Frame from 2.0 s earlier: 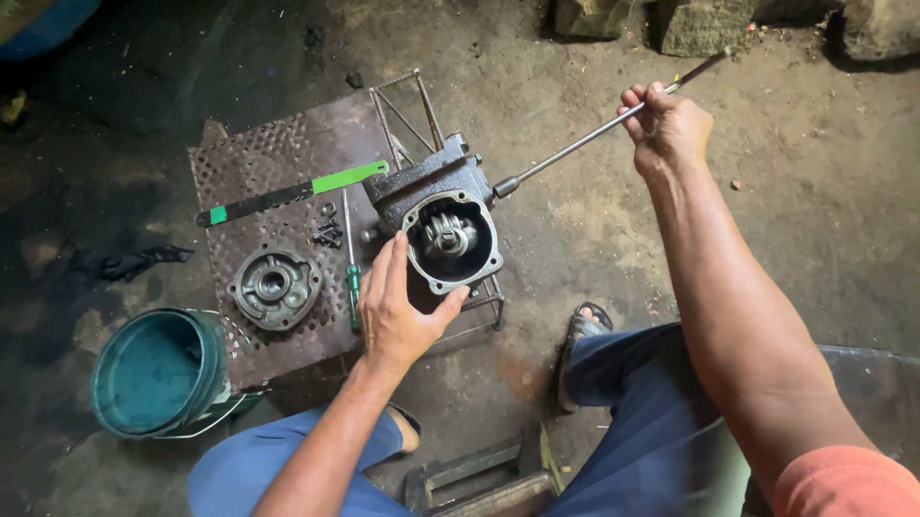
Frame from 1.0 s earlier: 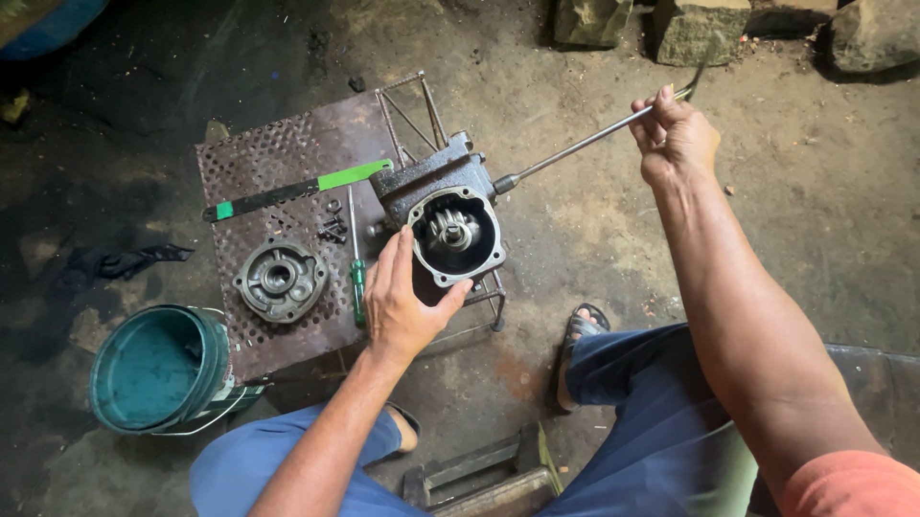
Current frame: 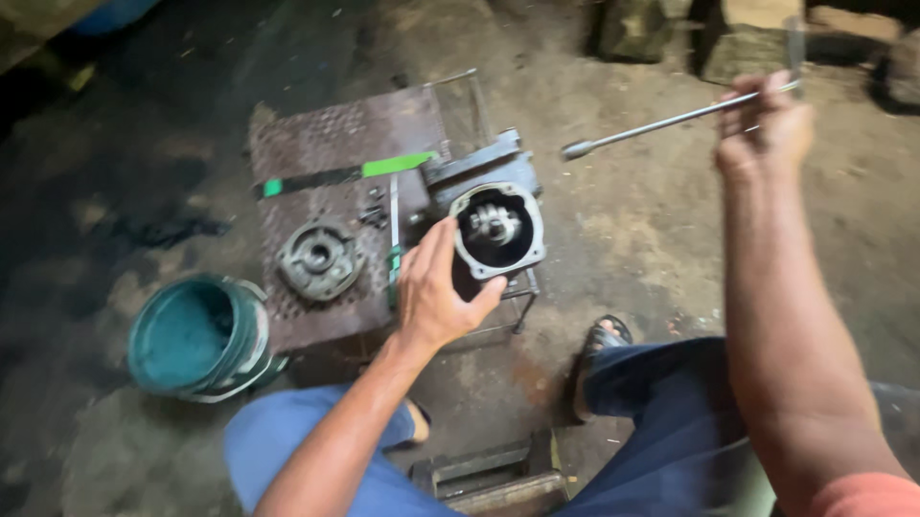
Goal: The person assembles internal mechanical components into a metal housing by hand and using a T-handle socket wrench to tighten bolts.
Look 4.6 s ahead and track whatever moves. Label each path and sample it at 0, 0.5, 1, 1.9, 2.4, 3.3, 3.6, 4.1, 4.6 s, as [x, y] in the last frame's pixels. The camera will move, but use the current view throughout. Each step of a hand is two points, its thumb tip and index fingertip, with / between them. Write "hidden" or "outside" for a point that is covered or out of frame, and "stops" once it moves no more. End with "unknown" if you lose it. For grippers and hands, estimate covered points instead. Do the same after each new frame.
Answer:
T-handle socket wrench: [687, 116] [508, 161] [323, 79] [352, 145] [345, 141] stops
left hand: [497, 281]/[449, 219] [485, 289]/[488, 257] [280, 136]/[273, 122] [322, 170]/[320, 154] [432, 233]/[422, 214] [470, 242]/[445, 206] stops
right hand: [784, 69]/[760, 78] [534, 72]/[524, 81] [547, 154]/[546, 142] [549, 189]/[545, 182] [554, 179]/[551, 179] [546, 180]/[544, 179] [549, 179]/[546, 177] stops

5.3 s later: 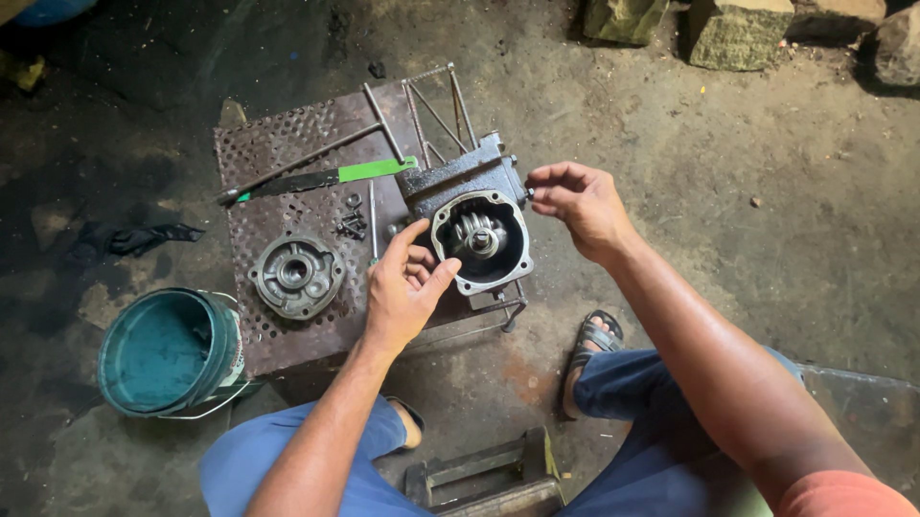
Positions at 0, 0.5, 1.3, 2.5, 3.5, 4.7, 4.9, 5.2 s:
left hand: [455, 264]/[426, 224] [455, 265]/[427, 225] [457, 265]/[428, 225] [458, 266]/[429, 226] [454, 266]/[427, 228] [429, 228]/[379, 182] [463, 249]/[395, 182] [453, 220]/[421, 193]
right hand: [539, 186]/[534, 181] [540, 188]/[536, 179] [531, 197]/[529, 206] [533, 198]/[528, 202] [536, 196]/[529, 200] [530, 152]/[496, 169] [514, 165]/[494, 181] [512, 164]/[502, 174]

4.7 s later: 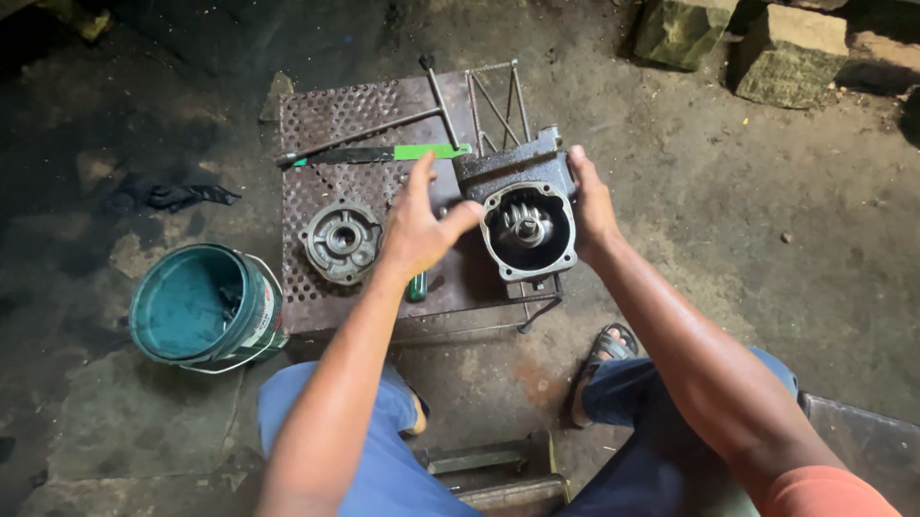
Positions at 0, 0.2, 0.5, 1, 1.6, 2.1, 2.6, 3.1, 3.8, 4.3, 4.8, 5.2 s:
metal gearbox housing: [520, 208] [519, 207] [519, 207] [517, 217] [509, 226] [539, 225] [538, 230] [537, 220] stops
left hand: [473, 210]/[429, 160] [504, 234]/[443, 163] [499, 204]/[467, 177] [499, 213]/[463, 179] [482, 228]/[444, 173] [518, 218]/[499, 179] [514, 226]/[493, 177] [483, 221]/[475, 170] [506, 233]/[502, 222] [490, 254]/[487, 233] [485, 251]/[481, 231] [483, 248]/[478, 230]
right hand: [576, 151]/[538, 164] [561, 161]/[535, 176] [558, 160]/[543, 170] [562, 156]/[545, 170] [528, 174]/[574, 197] [550, 187]/[604, 204] [546, 198]/[599, 216] [570, 141]/[591, 168] [596, 146]/[591, 157] [588, 160]/[587, 145] [592, 155]/[590, 145] [594, 152]/[593, 150]

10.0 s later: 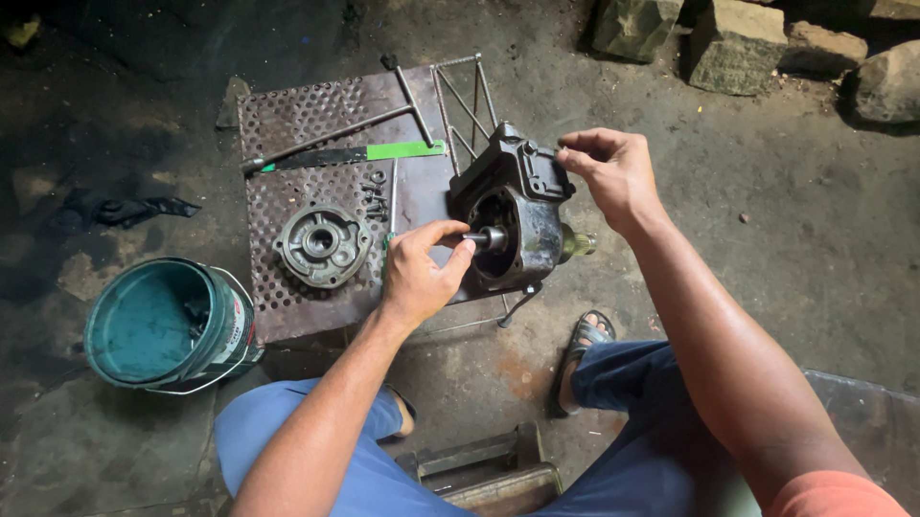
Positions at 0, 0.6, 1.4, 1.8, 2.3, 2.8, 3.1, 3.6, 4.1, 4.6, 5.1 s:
small steel bolt: [558, 152] [557, 151] [557, 163] [480, 266] [455, 240] [467, 277] [445, 278] [451, 277] [472, 275] [382, 183] [368, 156]
left hand: [468, 243]/[464, 228] [468, 244]/[464, 228] [472, 246]/[460, 224] [492, 276]/[473, 257] [443, 248]/[445, 231] [471, 288]/[473, 264] [465, 286]/[465, 269] [462, 287]/[463, 258] [467, 285]/[474, 265] [382, 192]/[378, 183] [370, 160]/[362, 156]
right hand: [562, 151]/[562, 146] [561, 153]/[567, 147] [572, 151]/[556, 170] [505, 247]/[494, 268] [512, 254]/[497, 237] [499, 274]/[493, 257] [499, 273]/[495, 259] [488, 278]/[492, 266] [483, 289]/[491, 273] [552, 217]/[551, 204] [585, 184]/[589, 173]

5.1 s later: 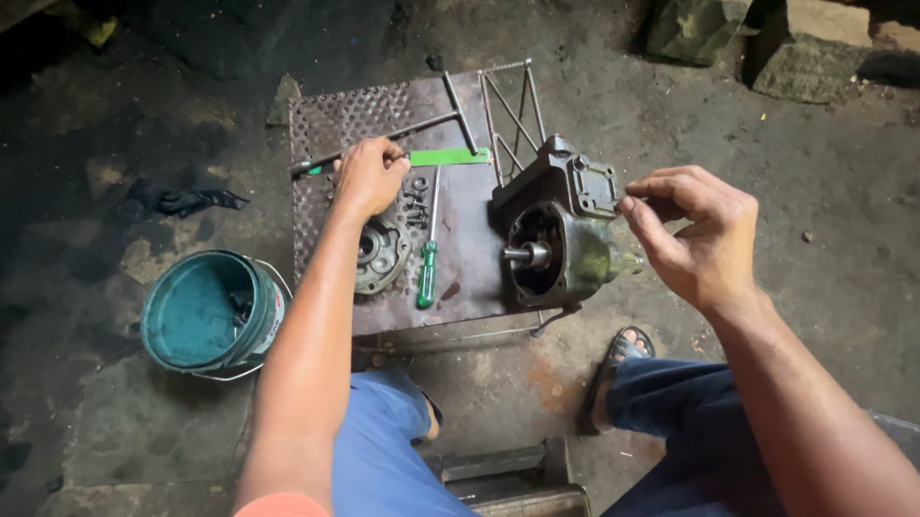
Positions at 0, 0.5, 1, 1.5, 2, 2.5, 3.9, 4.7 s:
small steel bolt: [404, 158] [403, 173] [401, 175] [399, 178] stops
left hand: [406, 161]/[398, 156] [400, 169]/[396, 167] [400, 165]/[393, 161] [457, 192]/[453, 182] [498, 254]/[483, 253] [499, 256]/[490, 248] stops
right hand: [629, 200]/[634, 188] [650, 179]/[655, 171] [619, 171]/[627, 163] [570, 149]/[585, 140] [572, 157]/[581, 146] [580, 155]/[576, 127] [580, 157]/[582, 124] [584, 159]/[581, 144]

